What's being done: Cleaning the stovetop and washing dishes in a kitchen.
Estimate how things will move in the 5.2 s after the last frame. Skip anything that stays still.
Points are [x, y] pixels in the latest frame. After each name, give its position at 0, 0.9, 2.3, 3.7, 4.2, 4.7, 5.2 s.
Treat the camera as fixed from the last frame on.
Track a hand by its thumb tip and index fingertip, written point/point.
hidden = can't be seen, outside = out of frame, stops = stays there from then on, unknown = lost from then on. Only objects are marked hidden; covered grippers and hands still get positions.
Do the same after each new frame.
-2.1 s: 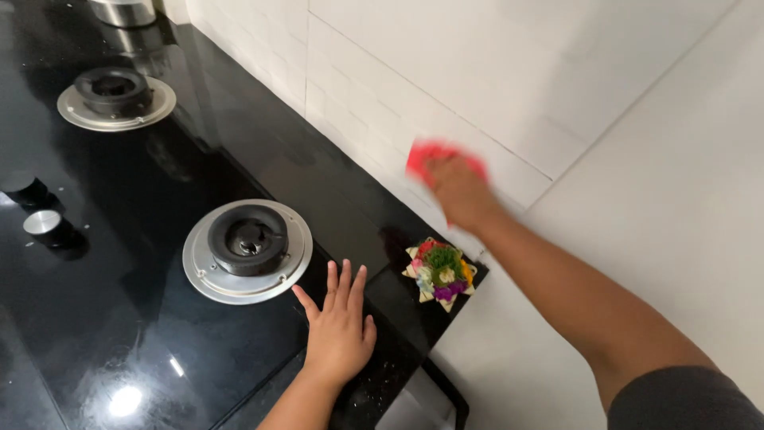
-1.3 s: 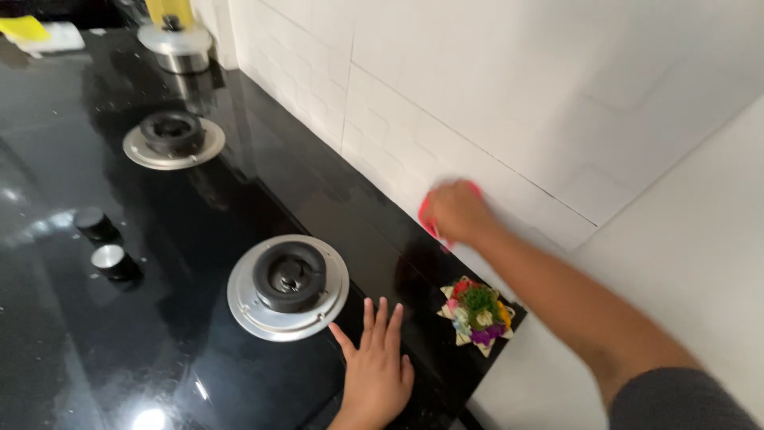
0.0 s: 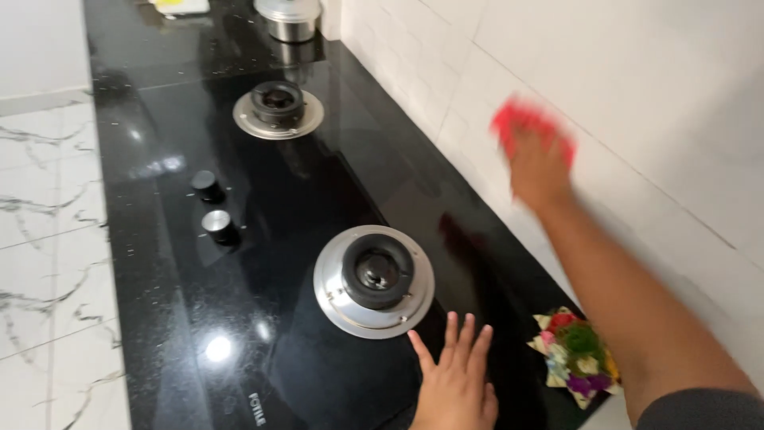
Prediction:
red cleaning cloth: [532, 129] [486, 181] [418, 177] [509, 405] [564, 347] [248, 381] [239, 380]
left hand: [489, 394]/[482, 328] [490, 386]/[485, 322] [501, 385]/[493, 324] [488, 349]/[459, 305] outside outside outside
right hand: [507, 177]/[502, 151] [489, 206]/[469, 183] [438, 195]/[411, 176] outside/[511, 404] [567, 384]/[561, 339] outside/[236, 368] outside/[233, 377]

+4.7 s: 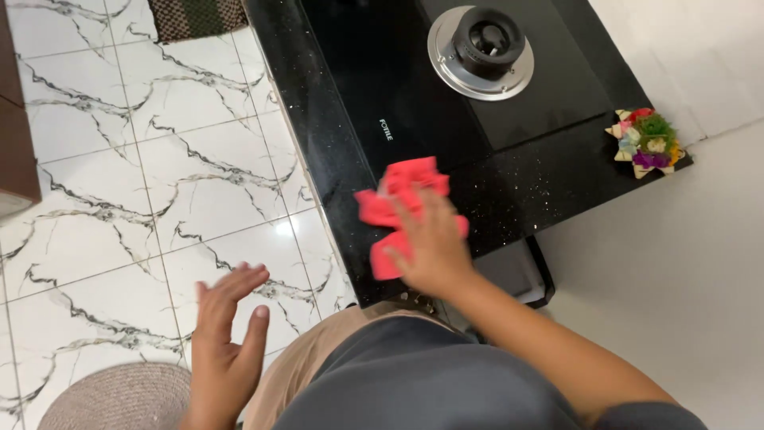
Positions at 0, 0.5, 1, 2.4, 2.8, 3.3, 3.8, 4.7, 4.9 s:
red cleaning cloth: [403, 205] [393, 203] [539, 128] [440, 217] [460, 177] [416, 262] [546, 133] [421, 97] [444, 70]
left hand: [268, 306]/[272, 278] [249, 246]/[254, 203] [254, 250]/[257, 212] [378, 310]/[370, 265] [355, 313]/[358, 268] [369, 326]/[381, 284] [356, 331]/[369, 286] [329, 146]/[330, 88] [318, 139]/[315, 76]
right hand: [391, 249]/[396, 195] [414, 241]/[393, 201] [517, 158]/[534, 129] [433, 225]/[451, 207] [460, 182]/[473, 166] [416, 263]/[422, 247] [537, 139]/[540, 123] [424, 110]/[434, 82] [424, 83]/[454, 59]

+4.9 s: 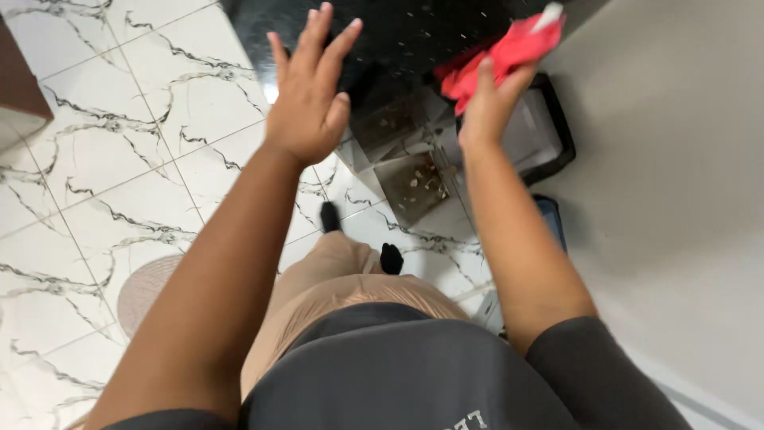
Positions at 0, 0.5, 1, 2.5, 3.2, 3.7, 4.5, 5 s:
red cleaning cloth: [504, 55] [295, 233] [343, 178] [272, 35] outside outside outside outside
left hand: [341, 98]/[353, 23] [311, 151]/[318, 89] [182, 184]/[182, 120] [48, 113]/[59, 58] outside outside outside outside
right hand: [478, 65]/[519, 45] [310, 226]/[310, 198] [328, 218]/[323, 173] [263, 63]/outside outside outside outside outside

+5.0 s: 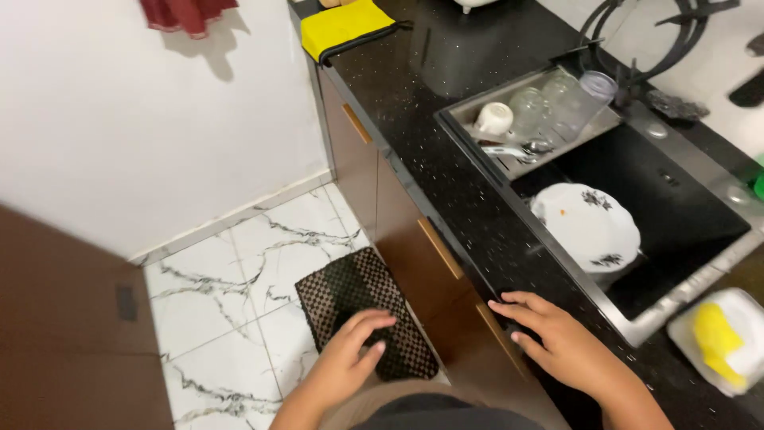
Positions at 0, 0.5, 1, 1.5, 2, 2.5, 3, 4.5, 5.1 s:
red cleaning cloth: outside outside outside outside [631, 299] [638, 238] [635, 223] [605, 257] [613, 256]
green dish soap bottle: [758, 185] [758, 185] [758, 185] [758, 185] [758, 185] [758, 185] outside outside outside
left hand: [383, 343]/[391, 320] [394, 240]/[409, 236] [438, 277]/[452, 276] [599, 333]/[624, 335] [653, 246]/[662, 255] [634, 185]/[669, 200] [656, 180]/[685, 199] [610, 242]/[616, 231] [615, 229]/[625, 224]
right hand: [514, 336]/[490, 301] [507, 309]/[510, 279] outside outside [738, 325]/[711, 311] [719, 212]/[724, 206] outside outside outside

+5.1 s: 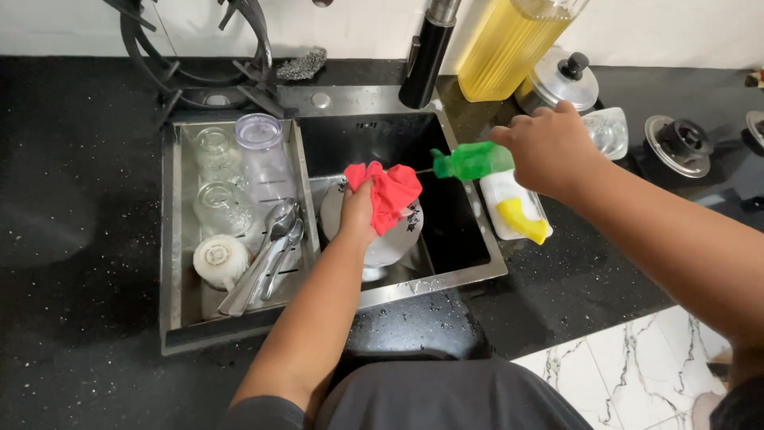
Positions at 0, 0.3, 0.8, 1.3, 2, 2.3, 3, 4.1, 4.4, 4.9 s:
red cleaning cloth: [387, 191] [384, 190] [390, 194] [393, 146] [399, 157] [390, 161] [394, 167] [414, 225] [409, 229] [376, 227]
green dish soap bottle: [531, 149] [488, 163] [439, 29] outside [416, 56] stops
left hand: [371, 180]/[370, 168] [374, 169]/[381, 167] [373, 167]/[382, 171] [378, 146]/[386, 129] [381, 144]/[381, 131] [371, 146]/[370, 138] [365, 149]/[390, 145] [391, 198]/[413, 204] [387, 203]/[409, 205] [343, 195]/[367, 196]
right hand: [530, 163]/[492, 142] [500, 179]/[490, 130] [452, 23]/[465, 8] outside outside outside [377, 28]/[381, 30] [418, 178]/[422, 191] [372, 227]/[386, 227] [390, 211]/[382, 207]

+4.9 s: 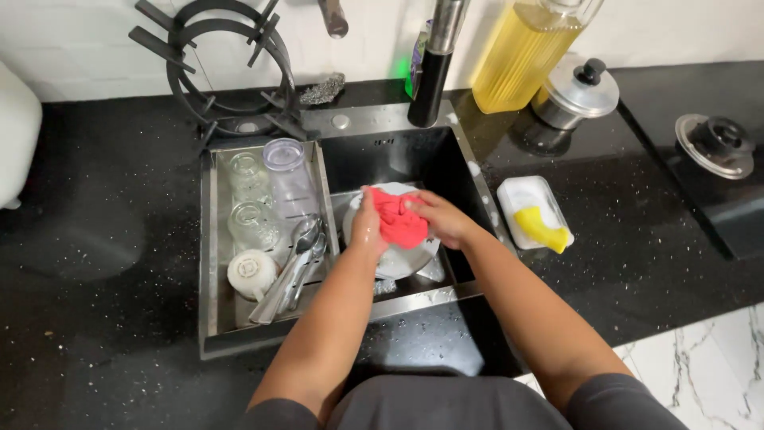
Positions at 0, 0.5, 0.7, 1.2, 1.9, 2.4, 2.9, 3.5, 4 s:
red cleaning cloth: [399, 217] [407, 234] [414, 219] [411, 231] [397, 231] [401, 238] [407, 213] [409, 238] [398, 236]
left hand: [369, 189]/[390, 190] [393, 203]/[415, 205] [387, 200]/[412, 199] [406, 201]/[418, 206] [390, 200]/[401, 207] [388, 199]/[404, 206] [386, 194]/[382, 193] [400, 202]/[414, 208] [399, 201]/[412, 213]
right hand: [412, 200]/[404, 198] [398, 192]/[402, 203] [419, 168]/[425, 184] [402, 198]/[410, 209] [393, 222]/[394, 216] [396, 212]/[399, 212] [419, 197]/[409, 190] [399, 211]/[401, 210] [397, 223]/[401, 221]

